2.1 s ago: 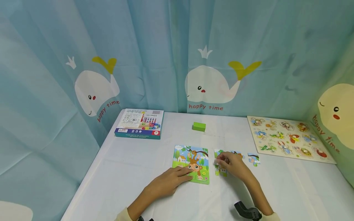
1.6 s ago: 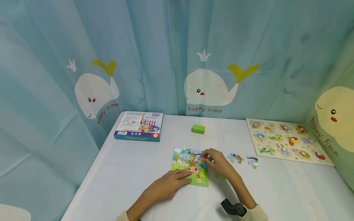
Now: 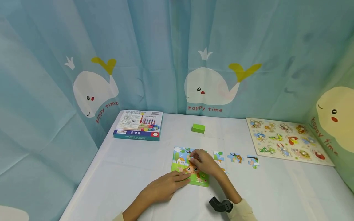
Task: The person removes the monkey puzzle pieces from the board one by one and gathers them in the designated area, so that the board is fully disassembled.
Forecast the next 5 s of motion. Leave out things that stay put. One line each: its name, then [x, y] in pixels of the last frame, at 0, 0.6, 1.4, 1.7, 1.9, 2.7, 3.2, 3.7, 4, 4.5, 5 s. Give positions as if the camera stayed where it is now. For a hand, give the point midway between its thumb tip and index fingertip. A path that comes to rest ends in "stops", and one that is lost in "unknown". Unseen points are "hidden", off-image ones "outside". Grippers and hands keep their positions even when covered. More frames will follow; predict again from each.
puzzle piece with monkey's body and half face: [189, 166] [189, 166] [185, 164] [185, 165] [185, 164] [191, 160] [209, 155] [235, 166] [239, 174] stops
right hand: [197, 158] [197, 158] [193, 161] [190, 163] [192, 165] [200, 155] [219, 152] [244, 162] [248, 168] stops

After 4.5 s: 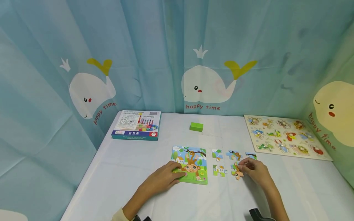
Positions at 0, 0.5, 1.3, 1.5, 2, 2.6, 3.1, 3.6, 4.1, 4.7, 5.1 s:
right hand: [245, 166] [246, 166] [241, 159] [231, 156] [208, 160] [204, 164] [204, 164] [204, 164] [203, 164] [204, 161] [205, 160]

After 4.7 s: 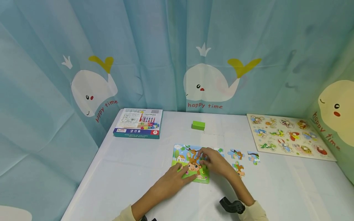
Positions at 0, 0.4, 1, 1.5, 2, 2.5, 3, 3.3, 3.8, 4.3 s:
puzzle piece with monkey's eye and tree: [199, 161] [199, 161] [198, 163] [198, 162] [196, 155] [202, 155] [222, 153] [239, 158] [257, 172] [257, 173]
right hand: [206, 160] [207, 159] [208, 163] [208, 163] [206, 153] [212, 151] [232, 148] [250, 152] [269, 167] [270, 169]

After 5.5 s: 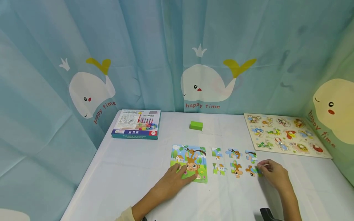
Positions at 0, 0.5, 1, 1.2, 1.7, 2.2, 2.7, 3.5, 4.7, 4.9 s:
green corner puzzle piece with flowers: hidden [175, 169] [175, 169] [175, 169] [175, 169] [175, 169] [175, 169] [180, 162] [220, 186] [219, 187]
left hand: [197, 178] [193, 180] [197, 183] [197, 183] [198, 184] [198, 185] [199, 184] stops
right hand: [267, 164] [236, 152] [201, 156] [194, 157] [186, 160] [186, 160] [185, 162] [188, 154] [227, 177] [226, 178]

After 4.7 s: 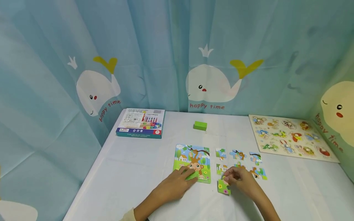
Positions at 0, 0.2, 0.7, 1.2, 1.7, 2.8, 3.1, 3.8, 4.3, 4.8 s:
left hand: [202, 182] [202, 182] [202, 182] [202, 183] [201, 180] [188, 168] [188, 168] [187, 167] stops
right hand: [231, 178] [230, 179] [230, 179] [230, 177] [213, 167] [201, 173] stops

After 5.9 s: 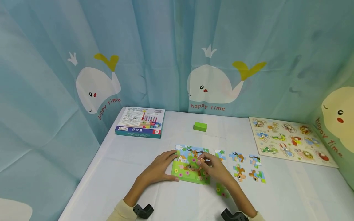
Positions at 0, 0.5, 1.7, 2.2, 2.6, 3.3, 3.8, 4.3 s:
green edge puzzle piece with monkey's chin: [196, 164] [211, 162] [244, 194] stops
right hand: [204, 163] [220, 160] [256, 190] [255, 190] [254, 190] [251, 179] [213, 168] [206, 173]

